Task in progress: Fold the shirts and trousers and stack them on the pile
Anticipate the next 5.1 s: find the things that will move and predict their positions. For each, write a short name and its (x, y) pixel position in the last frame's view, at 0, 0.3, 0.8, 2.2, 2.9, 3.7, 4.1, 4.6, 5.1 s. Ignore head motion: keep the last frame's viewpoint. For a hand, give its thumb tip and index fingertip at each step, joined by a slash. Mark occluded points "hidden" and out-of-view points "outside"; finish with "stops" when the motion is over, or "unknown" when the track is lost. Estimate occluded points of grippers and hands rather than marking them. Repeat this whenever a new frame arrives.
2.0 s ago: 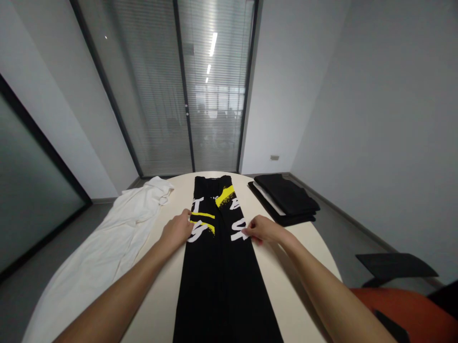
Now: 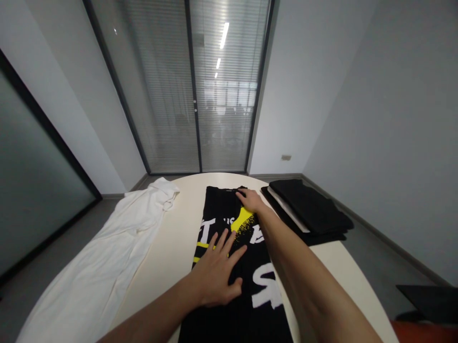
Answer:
black T-shirt with yellow and white print: (233, 262) (234, 270) (234, 278) (235, 277) (234, 276) (234, 273) (234, 273) (234, 272) (233, 254)
right hand: (239, 192)/(240, 188) (240, 205)/(238, 201) (255, 220)/(261, 224) (253, 256)/(252, 253) outside outside outside outside (242, 282)/(248, 277)

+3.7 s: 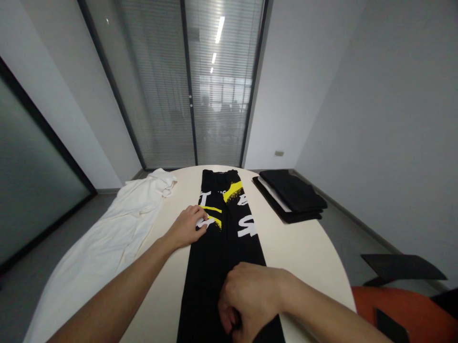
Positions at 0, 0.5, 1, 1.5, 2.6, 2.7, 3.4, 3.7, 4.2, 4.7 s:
black T-shirt with yellow and white print: (226, 238) (226, 238) (226, 236) (225, 220) stops
left hand: (205, 224)/(206, 222) (205, 225)/(206, 222) (207, 218)/(208, 224) (217, 235)/(223, 219) (221, 220)/(220, 215) (220, 220)/(220, 216) (221, 219)/(219, 214) (212, 214)/(209, 210) (203, 223)/(197, 218) (204, 218)/(199, 205)
right hand: outside/(233, 333) outside/(229, 334) (237, 320)/(230, 296) (231, 238)/(237, 239) (238, 261)/(233, 207) (236, 262)/(235, 205) (240, 222)/(236, 210) (240, 219)/(239, 208) (240, 222)/(238, 210) (244, 215)/(243, 203)

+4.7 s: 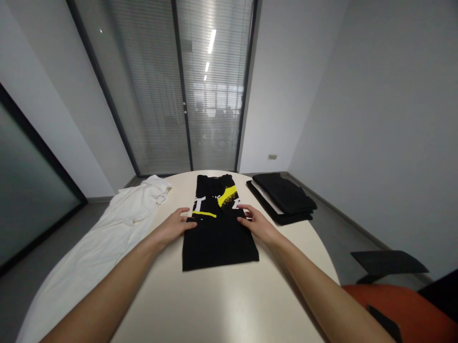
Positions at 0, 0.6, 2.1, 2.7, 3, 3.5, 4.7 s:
black T-shirt with yellow and white print: (218, 222) (218, 220) (221, 250) (221, 250) (221, 250) (221, 249) (220, 246)
left hand: (198, 223)/(193, 211) (198, 216)/(192, 207) (203, 257)/(197, 256) (201, 251)/(200, 245) (206, 253)/(201, 246) (213, 250)/(215, 241) (195, 246)/(192, 238)
right hand: (237, 219)/(236, 207) (240, 216)/(239, 203) (245, 250)/(251, 246) (237, 249)/(238, 242) (234, 251)/(235, 242) (233, 254)/(235, 246) (248, 245)/(248, 239)

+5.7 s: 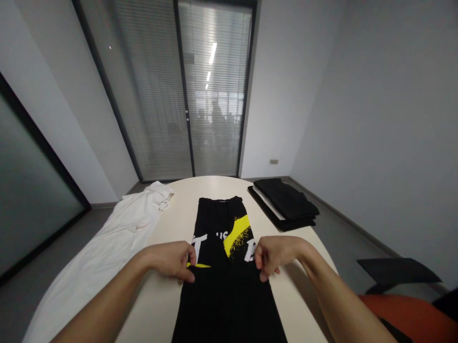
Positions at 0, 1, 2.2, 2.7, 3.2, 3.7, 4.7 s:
black T-shirt with yellow and white print: (225, 269) (225, 269) (225, 235) (225, 236) (224, 235) (222, 223) (222, 227)
left hand: (191, 282)/(193, 271) (197, 274)/(200, 265) (207, 194)/(203, 187) (204, 200)/(199, 191) (200, 215)/(195, 207) (198, 218)/(196, 215) (198, 254)/(194, 235)
right hand: (265, 283)/(262, 272) (257, 282)/(256, 270) (237, 193)/(237, 188) (239, 197)/(238, 192) (245, 209)/(247, 203) (244, 212)/(247, 214) (254, 246)/(252, 241)

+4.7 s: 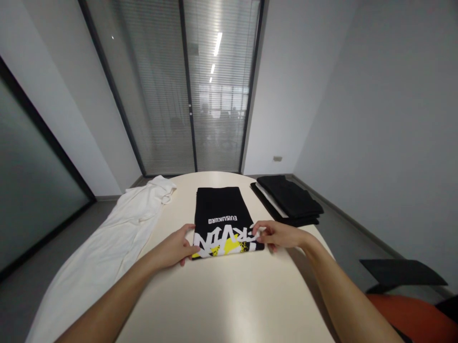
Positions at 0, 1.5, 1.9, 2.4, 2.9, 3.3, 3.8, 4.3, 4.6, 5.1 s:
black T-shirt with yellow and white print: (224, 222) (227, 239) (229, 266) (228, 266) (229, 266) (229, 266) (230, 274) (227, 242) (228, 248) (228, 250)
left hand: (200, 248)/(196, 228) (198, 226)/(194, 218) (200, 243)/(194, 237) (201, 221)/(197, 212) (204, 225)/(203, 214) (207, 214)/(203, 213) (205, 234)/(206, 225) (203, 222)/(202, 216) (200, 251)/(198, 243) (200, 265)/(200, 265)
right hand: (256, 242)/(254, 237) (247, 225)/(254, 218) (255, 243)/(262, 234) (245, 212)/(248, 213) (245, 212)/(245, 203) (250, 216)/(250, 212) (262, 241)/(263, 231) (250, 225)/(257, 218) (262, 250)/(265, 238) (267, 262)/(262, 256)

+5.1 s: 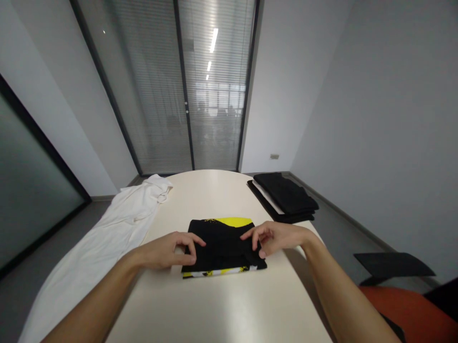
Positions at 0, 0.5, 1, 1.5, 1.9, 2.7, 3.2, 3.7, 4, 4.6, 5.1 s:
black T-shirt with yellow and white print: (223, 247) (223, 247) (224, 247) (224, 246) (224, 246) (220, 248) (221, 248) (222, 265) (221, 271) (223, 264) (225, 265)
left hand: (195, 263)/(196, 262) (193, 228)/(193, 233) (196, 222)/(197, 221) (191, 227)/(196, 224) (189, 225)/(195, 222) (203, 234)/(207, 218) (207, 259)/(209, 226) (198, 224)/(190, 244) (203, 234)/(196, 245) (208, 251)/(190, 269) (196, 233)/(190, 239)
right hand: (262, 258)/(257, 252) (255, 230)/(253, 226) (247, 225)/(242, 220) (249, 224)/(243, 219) (251, 221)/(246, 221) (229, 257)/(218, 230) (228, 255)/(222, 224) (237, 225)/(241, 222) (247, 235)/(255, 242) (239, 228)/(260, 245) (232, 235)/(252, 248)

